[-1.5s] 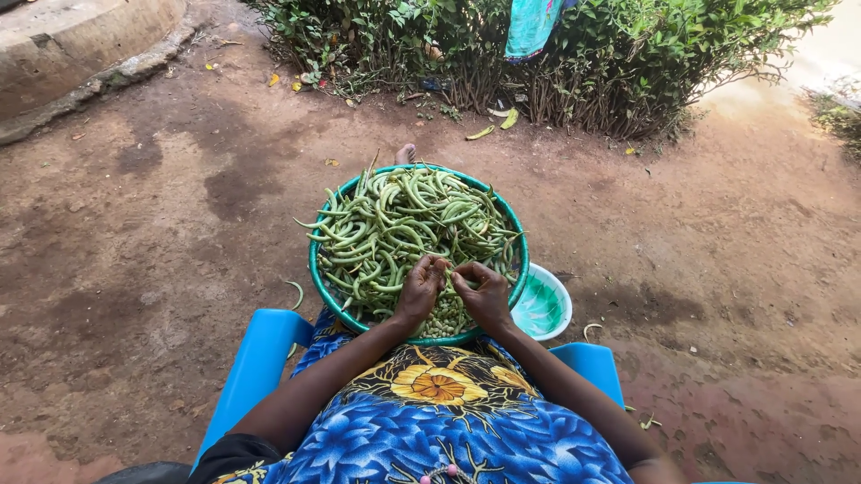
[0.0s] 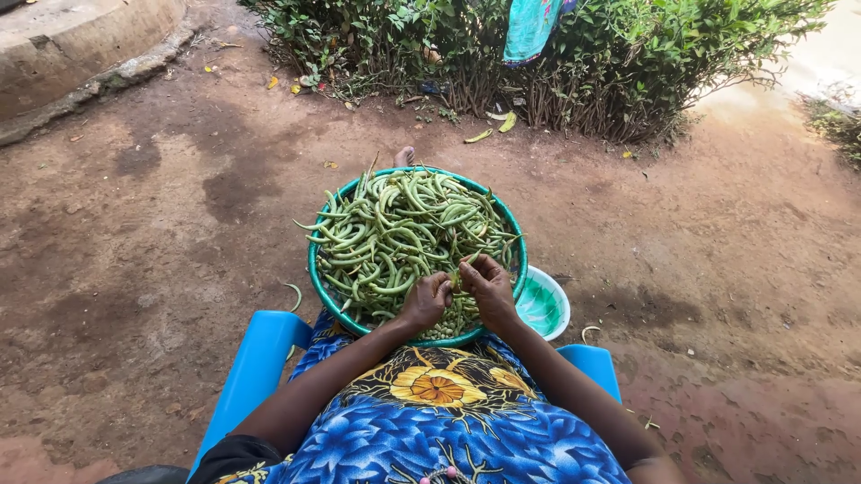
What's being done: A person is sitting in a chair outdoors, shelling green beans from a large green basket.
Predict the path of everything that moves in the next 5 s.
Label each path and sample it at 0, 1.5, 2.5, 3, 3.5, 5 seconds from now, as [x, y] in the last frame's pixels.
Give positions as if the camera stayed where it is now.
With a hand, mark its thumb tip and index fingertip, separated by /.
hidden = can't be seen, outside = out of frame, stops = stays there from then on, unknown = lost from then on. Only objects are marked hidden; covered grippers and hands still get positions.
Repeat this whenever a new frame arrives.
green bean pod: [457, 274] [451, 275] [450, 266] [451, 275] [490, 259] hidden
left hand: [448, 280]/[454, 295] [452, 266]/[450, 277] [443, 269]/[452, 268] [455, 275]/[451, 281] [434, 263]/[444, 260] [427, 254]/[446, 256]
right hand: [461, 264]/[460, 261] [450, 273]/[451, 277] [465, 261]/[457, 259] [458, 267]/[452, 271] [479, 250]/[482, 253] [475, 258]/[474, 257]

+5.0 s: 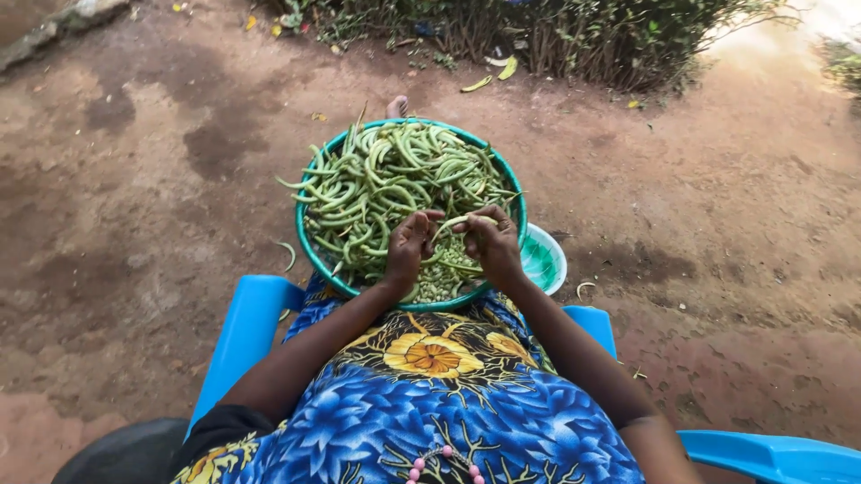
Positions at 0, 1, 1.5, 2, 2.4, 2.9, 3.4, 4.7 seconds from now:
green bean pod: [457, 221] [433, 233] [430, 239] [434, 245] [436, 242] [437, 233] [431, 230] [427, 238]
left hand: [421, 214]/[442, 215] [420, 213]/[428, 222] [415, 211]/[424, 224] [425, 214]/[432, 229] [428, 216]/[436, 228] [449, 231]/[453, 242] [451, 234]/[451, 242] [450, 232]/[445, 245]
right hand: [472, 218]/[471, 217] [447, 239]/[444, 237] [448, 238]/[434, 250] [444, 243]/[438, 247] [446, 238]/[439, 245] [451, 233]/[456, 246] [454, 232]/[450, 239] [451, 240]/[452, 247]

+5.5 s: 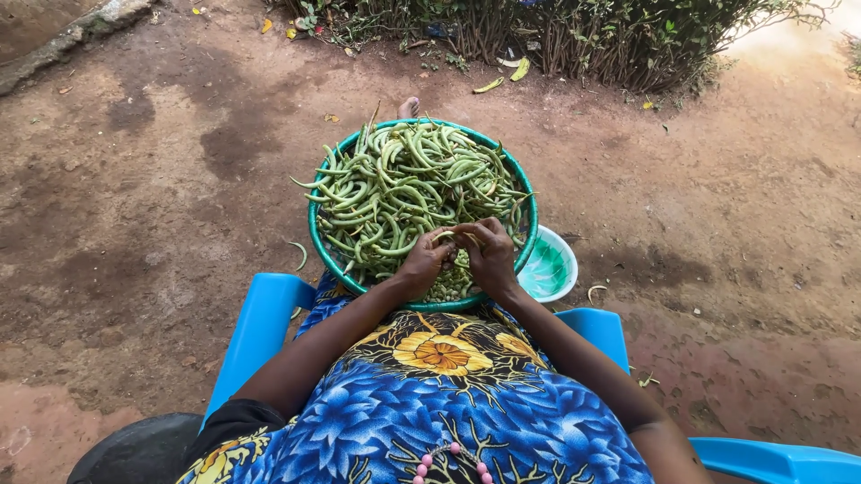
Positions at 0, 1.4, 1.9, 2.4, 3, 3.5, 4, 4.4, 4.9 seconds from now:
green bean pod: hidden hidden hidden [466, 223] [473, 216] [461, 232] [440, 221] [447, 229] [452, 232]
left hand: [455, 245]/[464, 234] [440, 223]/[446, 219] [435, 217]/[449, 220] [444, 220]/[449, 206] [462, 240]/[460, 229] [449, 223]/[446, 229] [441, 220]/[440, 227] [451, 226]/[452, 231] [453, 222]/[458, 229]
right hand: [462, 231]/[454, 227] [474, 230]/[457, 209] [441, 267]/[442, 257] [462, 226]/[460, 224] [477, 219]/[470, 215] [450, 236]/[453, 225] [475, 227]/[459, 212] [446, 243]/[450, 252] [450, 240]/[449, 261]

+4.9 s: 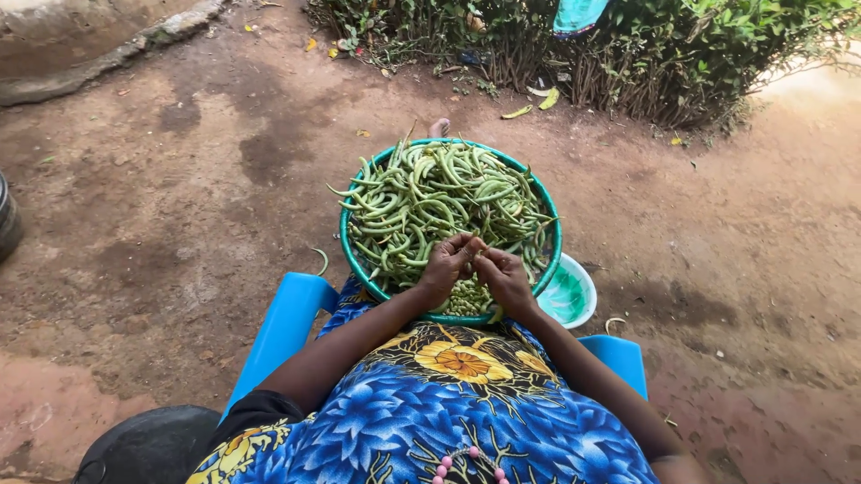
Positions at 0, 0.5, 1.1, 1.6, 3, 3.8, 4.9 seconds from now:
green bean pod: hidden hidden hidden hidden [490, 252] [478, 254] [470, 262]
right hand: [476, 256]/[473, 277] [482, 257]/[479, 272] [495, 252]/[493, 255] [490, 252]/[484, 258] [501, 258]/[499, 257] [490, 246]/[477, 258] [481, 268]/[475, 272]

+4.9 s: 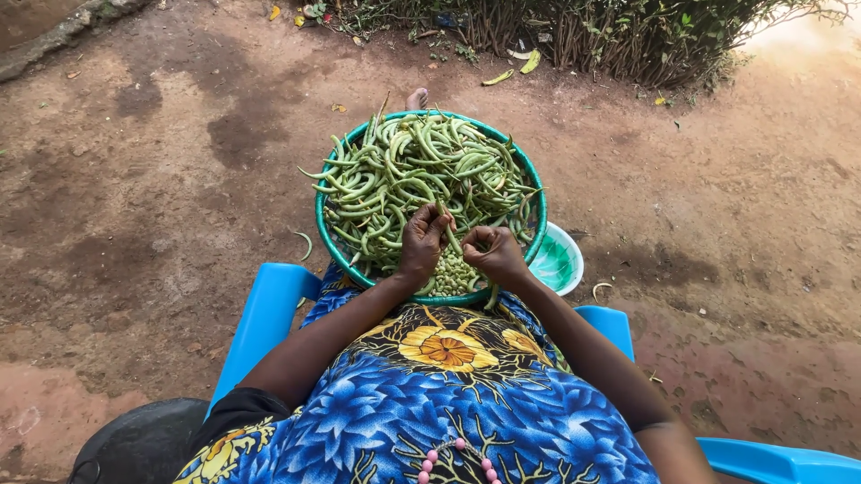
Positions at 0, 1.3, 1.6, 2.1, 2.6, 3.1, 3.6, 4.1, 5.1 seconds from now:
green bean pod: [453, 239] [456, 239] [463, 231] [464, 230] [458, 222] [445, 229] [448, 228] [463, 224] [455, 226]
left hand: [447, 211]/[450, 219] [454, 216]/[455, 221] [464, 222]/[466, 220] [463, 228]/[463, 235] [463, 229]/[468, 231] [470, 227]/[466, 236] [461, 234]/[464, 227] stops
right hand: [466, 245]/[459, 249] [465, 247]/[461, 250] [475, 241]/[472, 243] [475, 234]/[472, 238] [467, 227]/[466, 224] [473, 232]/[467, 239] [455, 233]/[455, 220] [473, 220]/[474, 218] [475, 227]/[472, 230]

